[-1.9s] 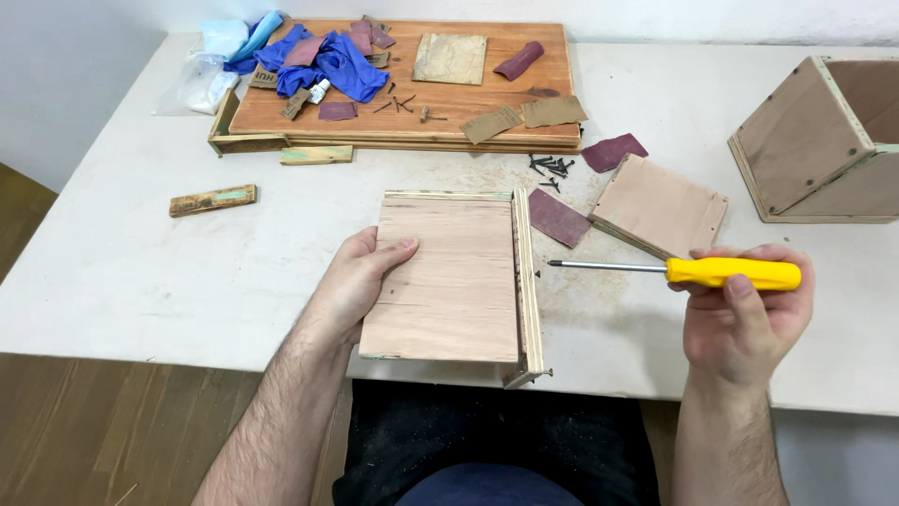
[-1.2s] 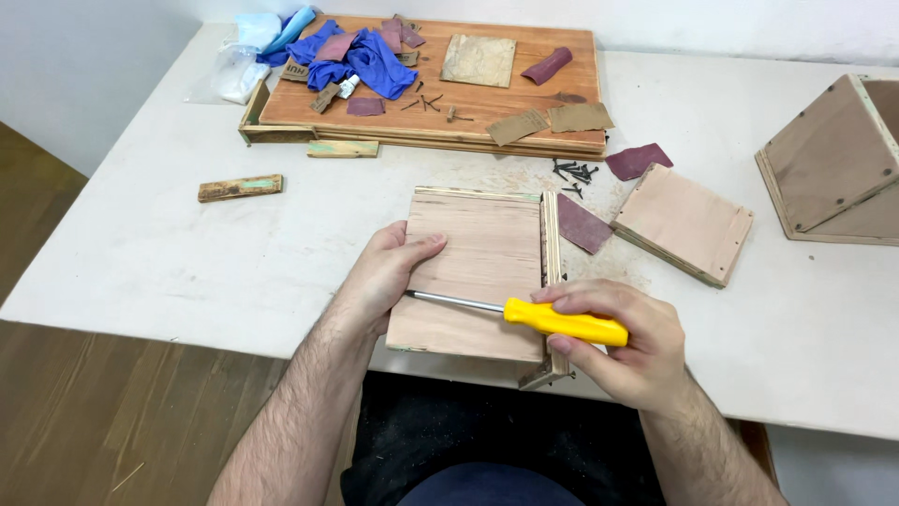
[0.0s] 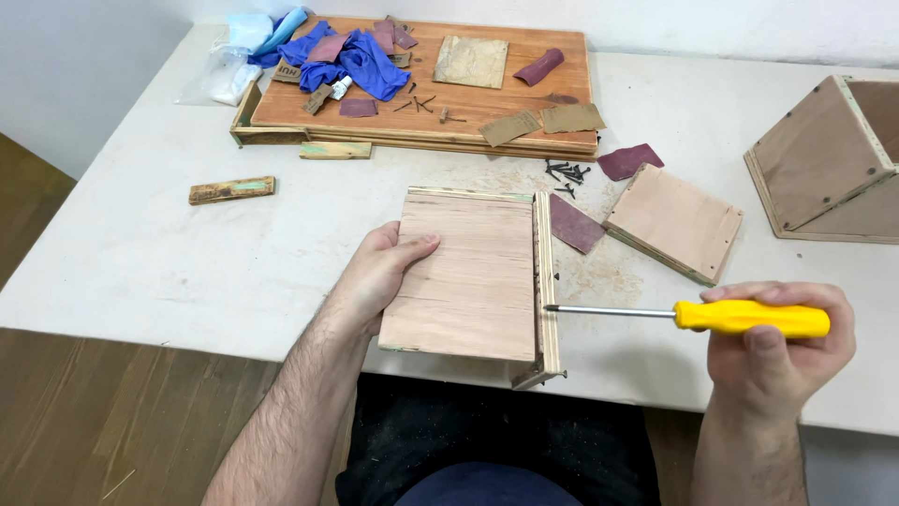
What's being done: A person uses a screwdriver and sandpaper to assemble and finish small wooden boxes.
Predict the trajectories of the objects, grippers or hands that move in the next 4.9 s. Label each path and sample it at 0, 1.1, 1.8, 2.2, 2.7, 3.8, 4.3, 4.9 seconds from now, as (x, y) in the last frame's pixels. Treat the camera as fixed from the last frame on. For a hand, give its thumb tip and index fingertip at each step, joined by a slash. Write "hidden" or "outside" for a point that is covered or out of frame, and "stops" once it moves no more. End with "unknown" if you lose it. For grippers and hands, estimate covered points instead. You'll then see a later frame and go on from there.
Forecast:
yellow-handled screwdriver: (691, 315) (670, 284) (660, 283) (669, 285) (661, 287) stops
right hand: (760, 332)/(770, 304) (732, 288)/(729, 272) (713, 285)/(692, 278) (718, 309)/(714, 276) (717, 286)/(695, 302) (719, 308)/(725, 267) (716, 302)/(720, 268) (728, 294)/(718, 281)

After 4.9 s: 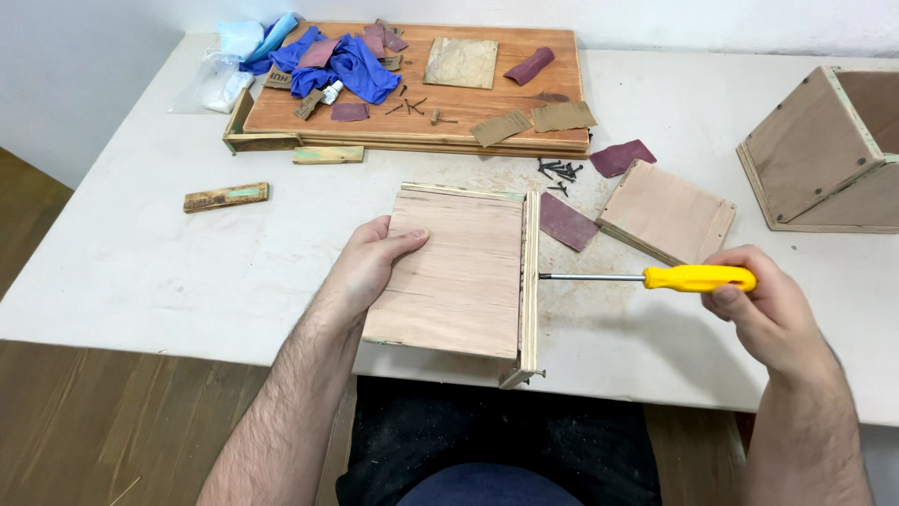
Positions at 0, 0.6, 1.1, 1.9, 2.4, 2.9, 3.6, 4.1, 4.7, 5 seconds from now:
yellow-handled screwdriver: (653, 278) (656, 277) (653, 283) (648, 285) (652, 283) (661, 297) (615, 290) (635, 288) stops
left hand: (426, 235)/(430, 228) (426, 234)/(430, 229) (426, 235)/(432, 231) (426, 233)/(430, 229) (426, 232)/(431, 229) (427, 232)/(432, 228) (429, 232)/(432, 230) (429, 228)/(427, 222) (424, 191)/(403, 170) (426, 184)/(423, 181)
right hand: (721, 287)/(712, 274) (714, 303)/(725, 256) (707, 311)/(713, 277) (717, 294)/(698, 286) (725, 295)/(710, 272) (735, 268)/(717, 270) (650, 273)/(666, 269) (525, 224)/(537, 182) (521, 223)/(523, 199) (525, 218)/(527, 194)

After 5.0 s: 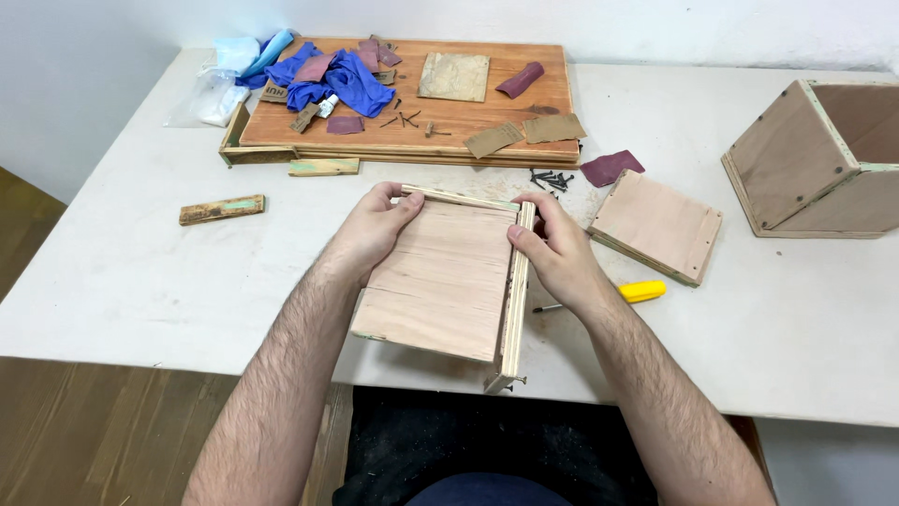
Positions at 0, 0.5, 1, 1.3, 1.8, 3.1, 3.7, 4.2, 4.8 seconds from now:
partly assembled plywood box: (447, 281) (449, 280) (469, 268) (472, 237) (466, 245) (446, 254) (437, 233) stops
left hand: (419, 195)/(416, 192) (417, 176)/(416, 186) (416, 164)/(418, 156) (415, 218)/(412, 195) (424, 294)/(410, 261) (409, 313)/(387, 286) (469, 301)/(444, 291) (476, 311)/(444, 291) (427, 329)/(409, 301)
right hand: (515, 228)/(517, 205) (521, 220)/(520, 200) (555, 201)/(550, 180) (545, 245)/(555, 219) (521, 301)/(537, 279) (489, 305)/(488, 281) (500, 254)/(501, 211) (583, 188)/(598, 149) (555, 206)/(550, 200)

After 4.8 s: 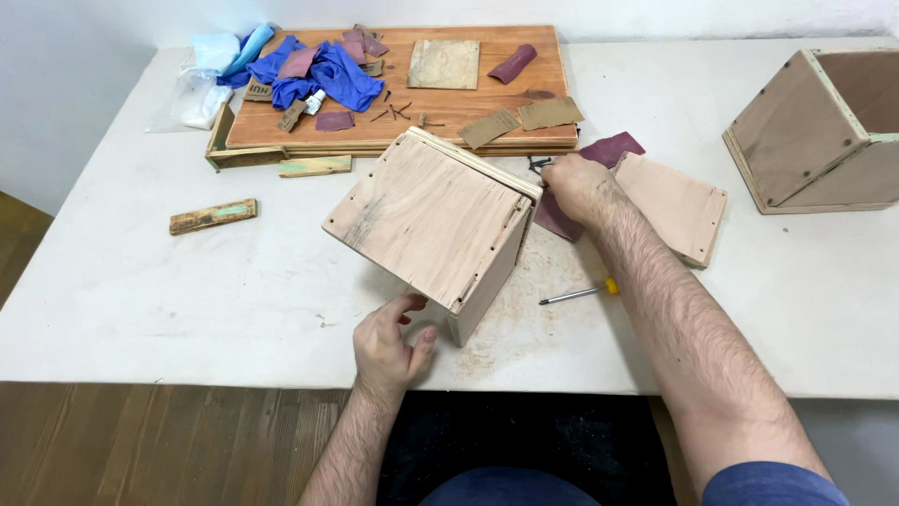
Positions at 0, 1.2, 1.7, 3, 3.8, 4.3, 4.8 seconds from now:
left hand: (432, 327)/(412, 299) (469, 309)/(447, 294) (467, 304)/(439, 296) (467, 307)/(436, 295) stops
right hand: (554, 192)/(549, 186) (566, 176)/(559, 171) (496, 219)/(490, 212) (456, 308)/(460, 300) (460, 305)/(465, 303) (460, 306)/(464, 305) (449, 306)/(473, 308)

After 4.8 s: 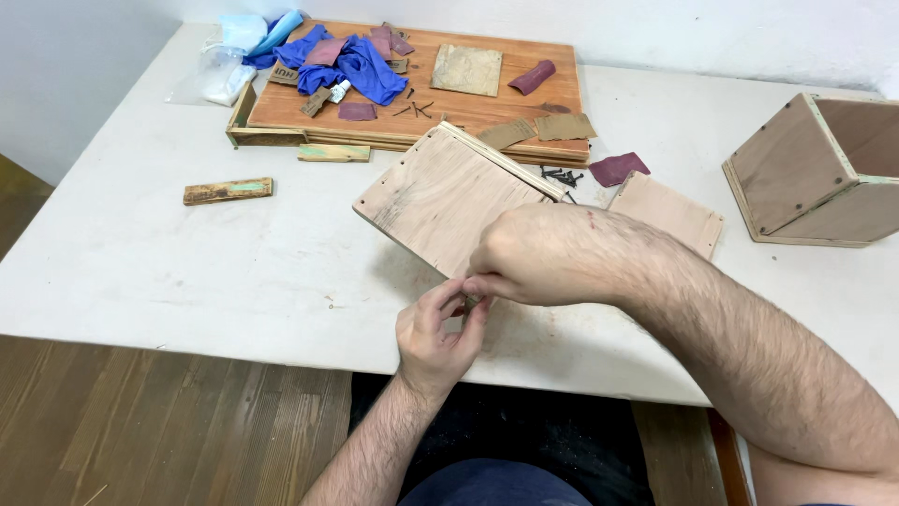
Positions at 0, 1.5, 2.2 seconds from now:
yellow-handled screwdriver: hidden (654, 249) (529, 234)
left hand: (483, 297)/(462, 280) (484, 313)/(448, 293) (481, 310)/(468, 299)
right hand: (477, 288)/(497, 293) (672, 267)/(657, 234) (530, 217)/(515, 175)

